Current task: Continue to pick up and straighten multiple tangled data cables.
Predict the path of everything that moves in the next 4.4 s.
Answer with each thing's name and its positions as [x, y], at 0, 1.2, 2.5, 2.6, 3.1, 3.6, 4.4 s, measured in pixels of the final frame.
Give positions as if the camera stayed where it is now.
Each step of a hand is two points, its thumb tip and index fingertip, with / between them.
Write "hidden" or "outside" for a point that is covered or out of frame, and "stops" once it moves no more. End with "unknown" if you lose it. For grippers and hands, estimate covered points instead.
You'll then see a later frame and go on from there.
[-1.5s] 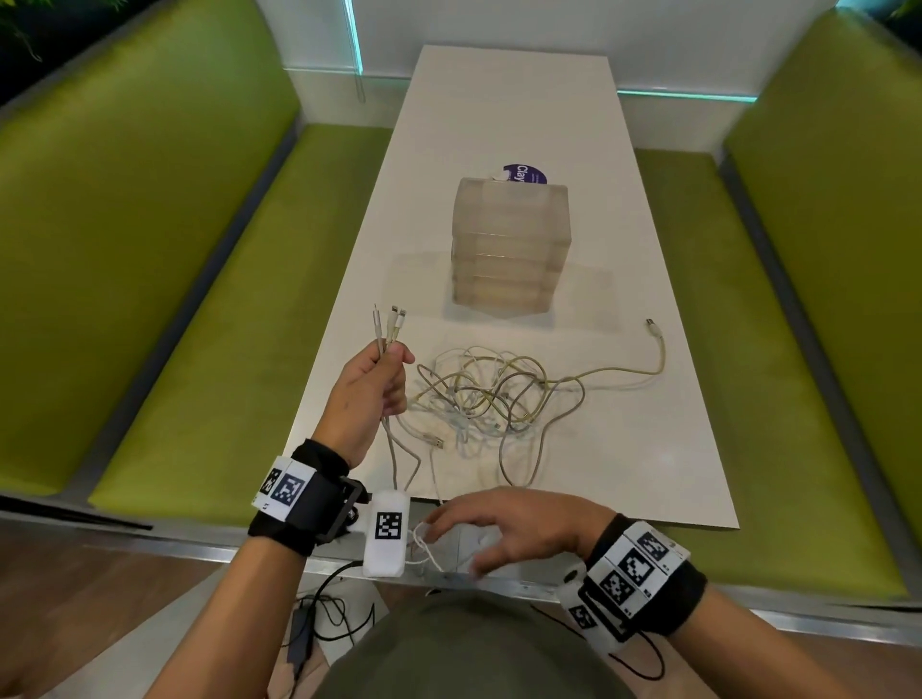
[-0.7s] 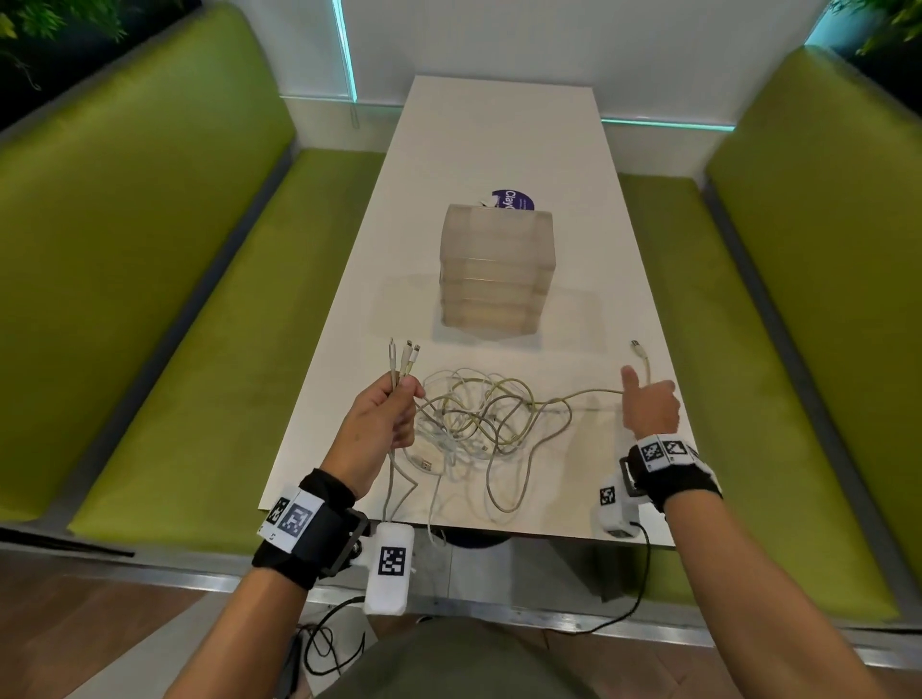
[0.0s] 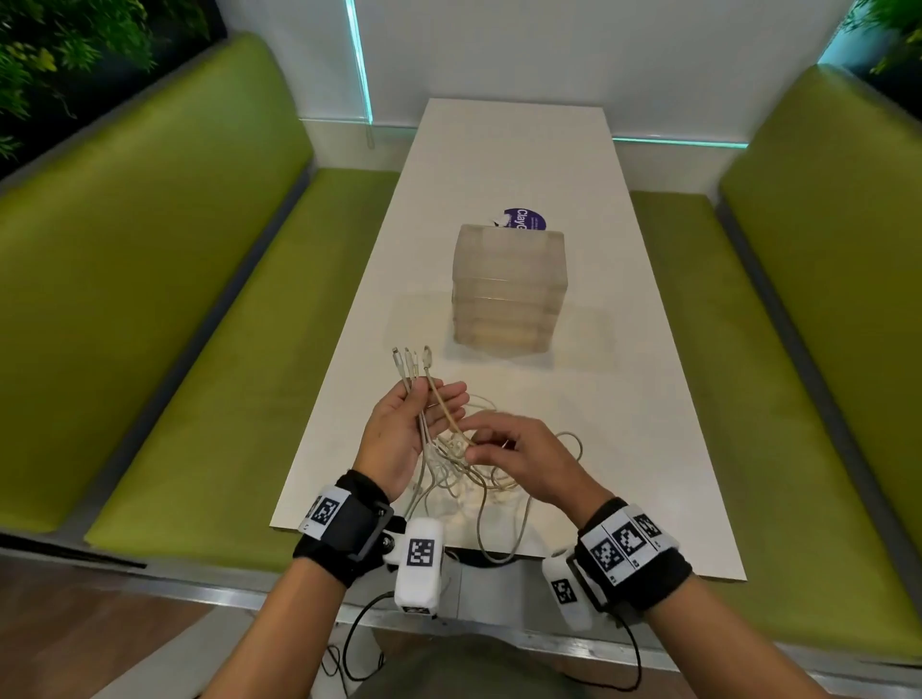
bunch of data cables: [416, 401] [350, 384] [434, 387] [451, 388] [380, 355] [457, 379] [440, 376]
yellowish data cable: [458, 432] [461, 401] [480, 406] [474, 411] [464, 366] [481, 417] [467, 428]
left hand: [421, 380]/[443, 385] [351, 361]/[371, 374] [446, 374]/[454, 385] [468, 376]/[473, 388] [396, 333]/[409, 349] [480, 371]/[473, 389] [459, 369]/[444, 393]
right hand: [465, 455]/[454, 430] [530, 393]/[519, 403] [508, 360]/[505, 368] [491, 365]/[490, 366] [524, 387]/[519, 398] [502, 364]/[482, 355] [484, 388]/[487, 387]

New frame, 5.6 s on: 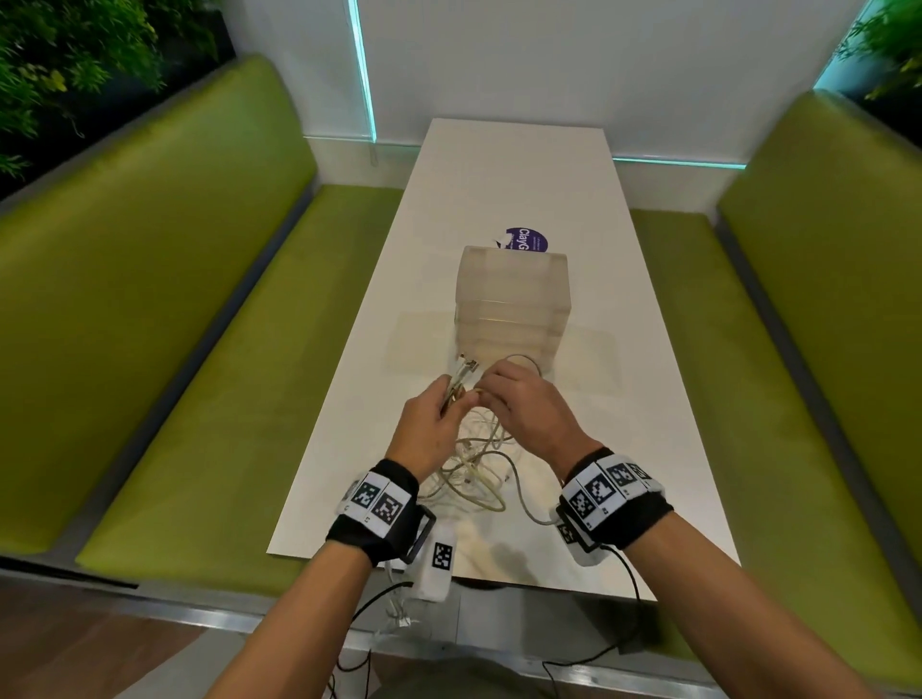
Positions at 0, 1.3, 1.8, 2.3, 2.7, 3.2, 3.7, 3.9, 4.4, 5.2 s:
bunch of data cables: [455, 392] [378, 381] [409, 412] [438, 458] [437, 460] [414, 450] [384, 430] [383, 423] [373, 415] [397, 435]
yellowish data cable: [473, 454] [441, 391] [441, 409] [454, 485] [462, 491] [456, 499] [479, 592] [491, 603] [478, 562] [455, 544]
grey braided data cable: [516, 483] [516, 483] [516, 483] [516, 483] [516, 483] [516, 483] [516, 483] [516, 483] [516, 483] [544, 463]
left hand: [474, 389]/[455, 407] [402, 366]/[401, 388] [428, 408]/[421, 430] [459, 467]/[445, 480] [468, 471]/[468, 468] [446, 438]/[428, 457] [399, 414]/[402, 430] [396, 409]/[398, 429] [386, 400]/[392, 419] [411, 418]/[433, 437]
right hand: [480, 395]/[479, 396] [525, 412]/[509, 403] [516, 416]/[524, 420] [511, 418]/[478, 405] [487, 451]/[462, 435] [481, 484]/[465, 483] [490, 557]/[476, 538] [487, 586]/[485, 536] [520, 545]/[484, 530] [532, 467]/[528, 468]

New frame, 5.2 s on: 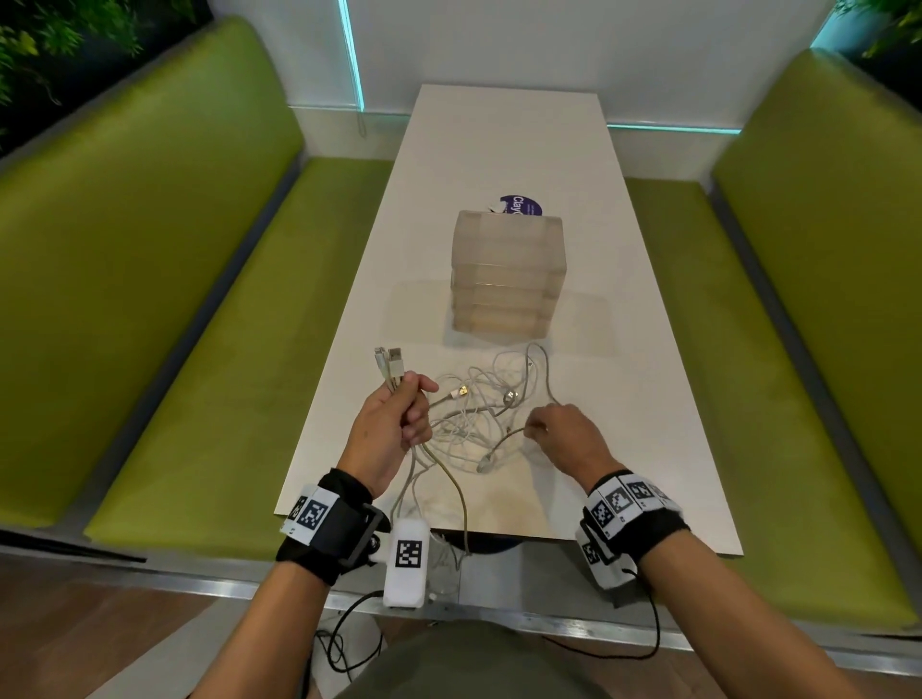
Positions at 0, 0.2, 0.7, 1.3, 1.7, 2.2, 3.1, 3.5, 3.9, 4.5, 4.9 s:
bunch of data cables: [399, 392] [403, 398] [440, 402] [430, 393] [316, 354] [442, 385] [440, 389] [349, 370] [422, 387] [429, 400] [345, 378]
yellowish data cable: [458, 493] [458, 486] [474, 484] [468, 484] [424, 469] hidden hidden [402, 451] [400, 456] [397, 464] [394, 469]
grey braided data cable: [545, 404] [547, 428] [520, 447] [535, 448] [497, 393] [530, 402] [513, 406] [460, 361] [474, 387] [474, 407] [427, 367]
left hand: [412, 376]/[434, 393] [413, 378]/[441, 391] [447, 377]/[478, 379] [436, 370]/[461, 384] [317, 325]/[341, 338] [464, 360]/[478, 383] [464, 373]/[468, 395] [370, 346]/[371, 365] [447, 376]/[444, 394] [455, 402]/[449, 416] [372, 359]/[369, 375]
right hand: [530, 426]/[527, 427] [527, 424]/[529, 427] [470, 424]/[471, 422] [464, 437]/[471, 441] [519, 410]/[519, 427] [470, 405]/[473, 419] [477, 373]/[474, 384] [503, 392]/[504, 408] [473, 395]/[470, 409] [464, 397]/[465, 405] [521, 364]/[509, 377]

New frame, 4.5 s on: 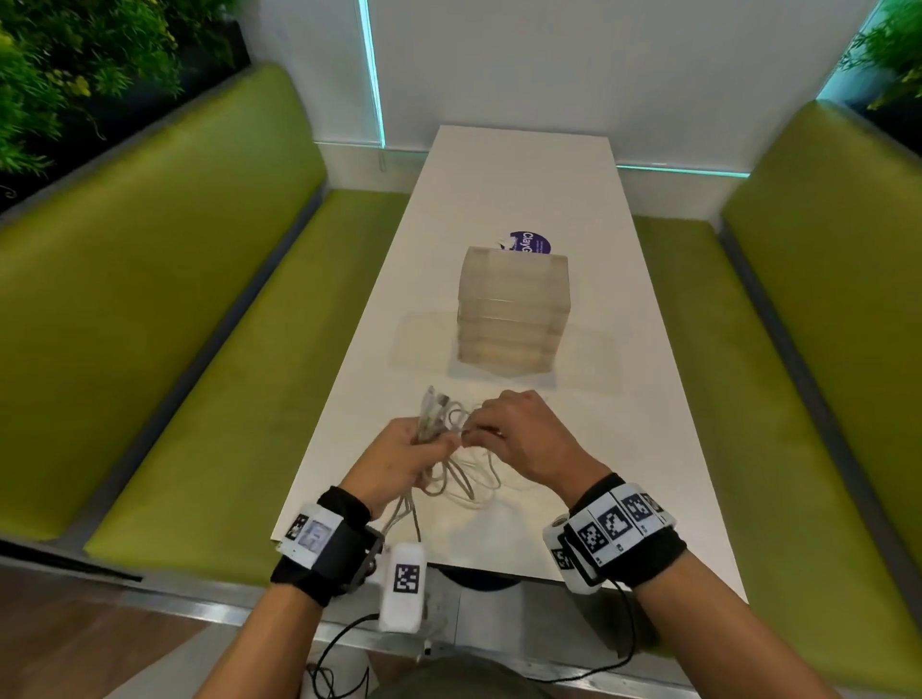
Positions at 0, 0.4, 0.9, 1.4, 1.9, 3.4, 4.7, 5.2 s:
bunch of data cables: [428, 432] [346, 408] [432, 425] [356, 402] [427, 441] [394, 421] [437, 437] [357, 419]
grey braided data cable: [454, 454] [426, 409] [456, 415] [433, 397] [482, 488] [458, 504] [454, 530] [416, 512]
white data cable: [475, 478] [475, 478] [475, 478] [475, 478] [475, 478] [475, 478] [479, 452] [431, 413]
left hand: [454, 436]/[447, 450] [374, 390]/[370, 407] [460, 418]/[455, 421] [385, 385]/[377, 403] [458, 448]/[451, 457] [416, 409]/[425, 419] [463, 437]/[467, 441] [375, 400]/[380, 420]
right hand: [463, 430]/[464, 439] [521, 399]/[510, 412] [484, 420]/[474, 436] [521, 424]/[514, 438] [503, 466]/[477, 395] [494, 572]/[484, 525] [489, 414]/[482, 426] [531, 454]/[534, 468]

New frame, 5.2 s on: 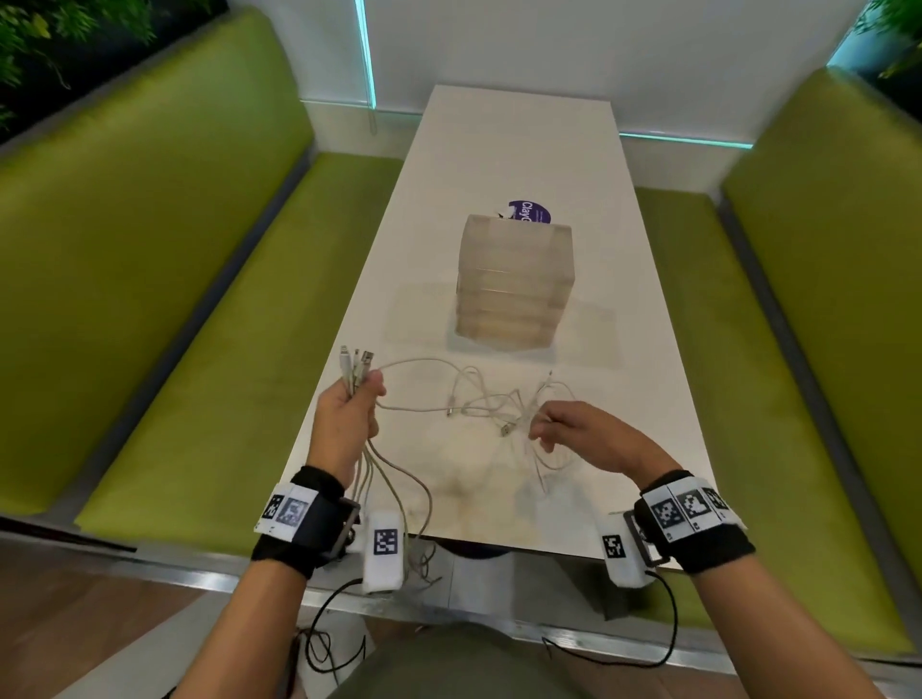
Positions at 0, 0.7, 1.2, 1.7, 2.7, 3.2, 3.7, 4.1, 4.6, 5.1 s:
bunch of data cables: [356, 393] [420, 403] [456, 424] [451, 426] [338, 389] [358, 393] [444, 421] [343, 390] [448, 417] [363, 392]
grey braided data cable: [418, 487] [460, 495] hidden hidden hidden hidden hidden hidden hidden hidden
white data cable: [447, 389] [488, 441] [498, 448] [498, 447] [439, 416] [429, 384] [473, 428] [443, 373] [485, 417] [438, 373]
left hand: [374, 374]/[379, 395] [436, 385]/[454, 403] [483, 412]/[505, 410] [477, 412]/[500, 421] [344, 354]/[369, 370] [369, 364]/[391, 360] [473, 415]/[470, 424] [365, 365]/[375, 384] [474, 403]/[483, 403] [388, 377]/[399, 390]
right hand: [533, 429]/[537, 443] [507, 425]/[495, 418] [472, 399]/[483, 354] [478, 388]/[477, 377] [497, 408]/[501, 418] [481, 430]/[488, 434] [489, 388]/[487, 406] [516, 394]/[524, 406] [476, 404]/[492, 416] [528, 382]/[529, 389]

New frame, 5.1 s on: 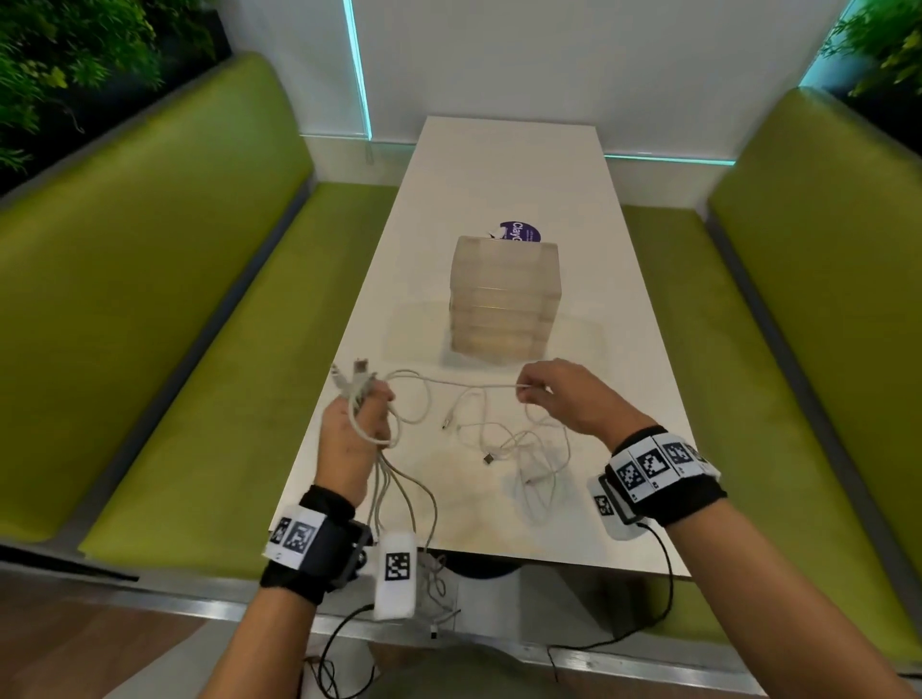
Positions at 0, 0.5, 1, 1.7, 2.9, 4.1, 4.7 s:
bunch of data cables: [359, 405] [335, 409] [438, 452] [440, 447] [393, 429] [398, 417] [406, 421]
white data cable: [429, 385] [414, 375] [470, 485] [447, 437] [473, 511] [426, 517] [423, 512]
thin white cable: [519, 444] [519, 444] [519, 444] [519, 444] [519, 444] [519, 444] [495, 431]
left hand: [382, 391]/[393, 402] [357, 383]/[364, 399] [463, 455]/[457, 473] [466, 437]/[469, 456] [412, 423]/[423, 392] [418, 401]/[424, 411] [421, 409]/[430, 416]
right hand: [518, 392]/[520, 399] [558, 351]/[554, 355] [473, 480]/[460, 468] [463, 441]/[464, 438] [479, 489]/[481, 485] [507, 478]/[496, 478] [533, 440]/[531, 442]

